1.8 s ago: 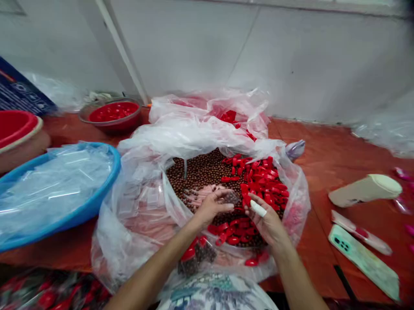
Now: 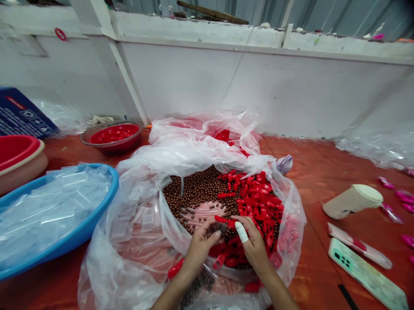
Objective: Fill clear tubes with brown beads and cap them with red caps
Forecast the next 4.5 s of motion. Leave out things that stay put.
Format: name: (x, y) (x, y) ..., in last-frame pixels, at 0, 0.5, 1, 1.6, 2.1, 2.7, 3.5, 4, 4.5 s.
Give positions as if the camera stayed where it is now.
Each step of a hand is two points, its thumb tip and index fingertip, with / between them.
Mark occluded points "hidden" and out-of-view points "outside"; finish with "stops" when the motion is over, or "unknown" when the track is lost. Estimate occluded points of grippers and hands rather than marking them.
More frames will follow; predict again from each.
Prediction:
large translucent plastic bag of beads and caps: (197, 224) (197, 224) (197, 224) (197, 224) (197, 224) (197, 224) (197, 224) (197, 224) (187, 236)
clear plastic tube: (219, 229) (223, 231) (224, 233) (219, 253) (219, 261) hidden hidden hidden hidden
red cap: (228, 223) (226, 221) (227, 224) (221, 239) (221, 247) hidden hidden hidden hidden
bunch of red-capped tubes of beads: (193, 279) (193, 279) (193, 279) (193, 279) (193, 279) (175, 302) outside outside hidden
left hand: (222, 232)/(221, 221) (226, 236)/(227, 225) (228, 235)/(227, 226) (222, 231)/(233, 230) (222, 236)/(230, 229) (177, 294)/(175, 264) (174, 305)/(171, 256) unknown
right hand: (239, 225)/(231, 218) (234, 229)/(230, 220) (227, 245)/(229, 221) (226, 258)/(232, 229) (220, 269)/(219, 238) (216, 309)/(207, 273) outside/(176, 261) outside outside/(185, 307)

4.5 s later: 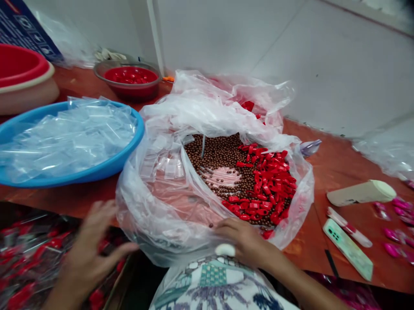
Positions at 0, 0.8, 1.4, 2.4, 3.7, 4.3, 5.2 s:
large translucent plastic bag of beads and caps: (217, 185) (230, 172) (237, 159) (252, 183) (251, 179) (250, 174) (250, 174)
clear plastic tube: hidden hidden hidden hidden hidden (208, 183) (220, 193)
right hand: (218, 255)/(211, 236) (283, 230)/(270, 222) (307, 200)/(291, 195) (246, 250)/(225, 252) (206, 238)/(195, 212) (230, 204)/(224, 191) (235, 193)/(231, 176)

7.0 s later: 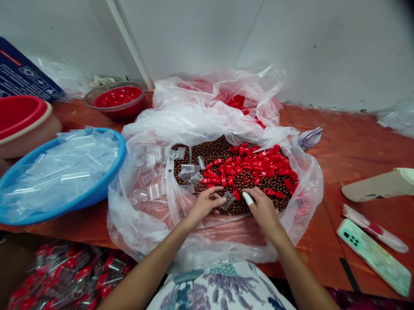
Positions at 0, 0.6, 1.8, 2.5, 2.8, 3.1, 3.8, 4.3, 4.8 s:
clear plastic tube: (226, 201) (219, 203) (225, 212) (223, 217) (220, 225) (218, 227) (201, 235) stops
red cap: (236, 195) (234, 190) (227, 200) (226, 206) (223, 212) (221, 213) (194, 224) stops
clear plastic tube: hidden hidden hidden hidden hidden hidden (194, 181) (212, 197) (219, 201)
red cap: hidden hidden hidden hidden hidden hidden (227, 204) (223, 213) (259, 206)
left hand: (226, 199)/(224, 189) (217, 203)/(218, 196) (228, 213)/(230, 207) (216, 197)/(230, 205) (220, 199)/(232, 210) (218, 202)/(227, 224) (189, 191)/(194, 184) (209, 194)/(214, 186) (218, 196)/(218, 193)
right hand: (249, 197)/(241, 190) (238, 196)/(236, 190) (234, 202)/(229, 199) (226, 222)/(227, 201) (223, 231)/(224, 210) (223, 231)/(225, 205) (210, 246)/(198, 222) (233, 210)/(223, 207) (255, 213)/(258, 203)

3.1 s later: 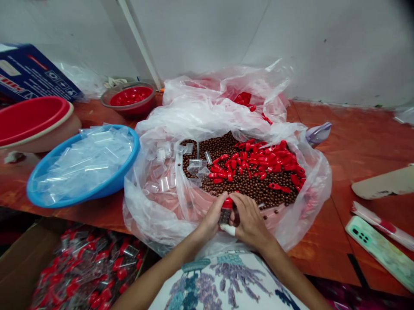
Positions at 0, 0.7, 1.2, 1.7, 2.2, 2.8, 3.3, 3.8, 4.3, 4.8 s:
clear plastic tube: (225, 216) (208, 222) stops
red cap: (228, 203) (202, 214) stops
clear plastic tube: hidden (201, 174) (218, 189) (225, 194) (238, 195) (246, 195) (244, 197) (244, 205) (233, 210) (236, 213)
red cap: hidden (234, 196) (229, 204) (265, 198) (256, 212) (264, 199) (251, 191) (244, 195) (236, 200) (238, 205)
left hand: (225, 193)/(233, 213) (197, 183)/(201, 177) (216, 186)/(221, 178) (225, 188)/(225, 186) (236, 192)/(234, 189) (243, 194)/(239, 191) (242, 198)/(241, 193) (241, 203)/(240, 199) (230, 191)/(240, 197) unknown
right hand: (230, 220)/(231, 195) (217, 234)/(206, 211) (239, 202)/(229, 199) (261, 205)/(263, 196) (258, 214)/(254, 204) (266, 207)/(265, 194) (255, 201)/(251, 187) (239, 211)/(243, 191) (239, 218)/(245, 197) (236, 218)/(245, 192)

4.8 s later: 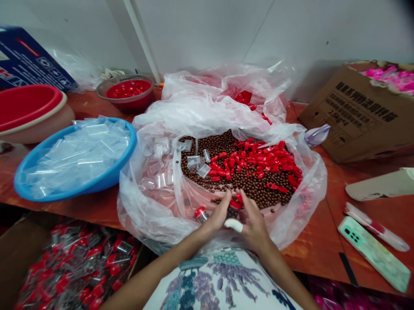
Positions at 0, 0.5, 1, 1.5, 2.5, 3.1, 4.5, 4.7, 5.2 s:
clear plastic tube: (233, 212) (227, 220) (208, 225) (213, 218) stops
red cap: (235, 203) (227, 209) (222, 208) (218, 207) stops
clear plastic tube: hidden hidden (204, 171) (204, 180) hidden (234, 192) (249, 197) (246, 197) (235, 207)
red cap: (274, 187) (274, 187) (274, 187) (275, 186) (263, 190) (263, 193) (258, 191) (253, 192) (239, 199)
right hand: (233, 216)/(242, 191) (235, 219)/(228, 200) (218, 228)/(206, 208) (273, 197)/(268, 187) (264, 198)/(262, 187) (262, 201)/(263, 189) (261, 198)/(259, 188) (252, 203)/(253, 188) (235, 214)/(239, 194)

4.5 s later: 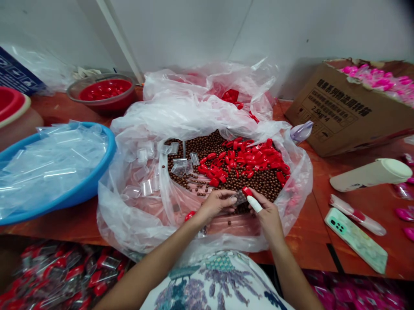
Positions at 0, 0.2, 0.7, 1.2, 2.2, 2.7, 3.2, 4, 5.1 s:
clear plastic tube: (239, 198) (236, 199) (226, 211) (219, 212) (210, 225) (197, 230) (202, 227) stops
red cap: (247, 192) (242, 194) (229, 202) (225, 203) (211, 213) (194, 219) (197, 218) stops
clear plastic tube: hidden hidden hidden hidden (176, 169) (182, 168) (188, 183) (225, 198) (220, 191)
left hand: (237, 200)/(238, 195) (235, 200)/(234, 194) (225, 190)/(233, 198) (221, 195)/(225, 190) (208, 201)/(217, 198) (181, 175)/(183, 168) (188, 183)/(190, 178) (226, 198)/(224, 192) (219, 197)/(220, 185)
right hand: (251, 199)/(249, 189) (242, 205)/(243, 189) (225, 218)/(229, 197) (239, 208)/(237, 201) (208, 230)/(210, 205) (202, 229)/(193, 218) (218, 219)/(206, 211) (254, 200)/(247, 191) (235, 175)/(229, 166)

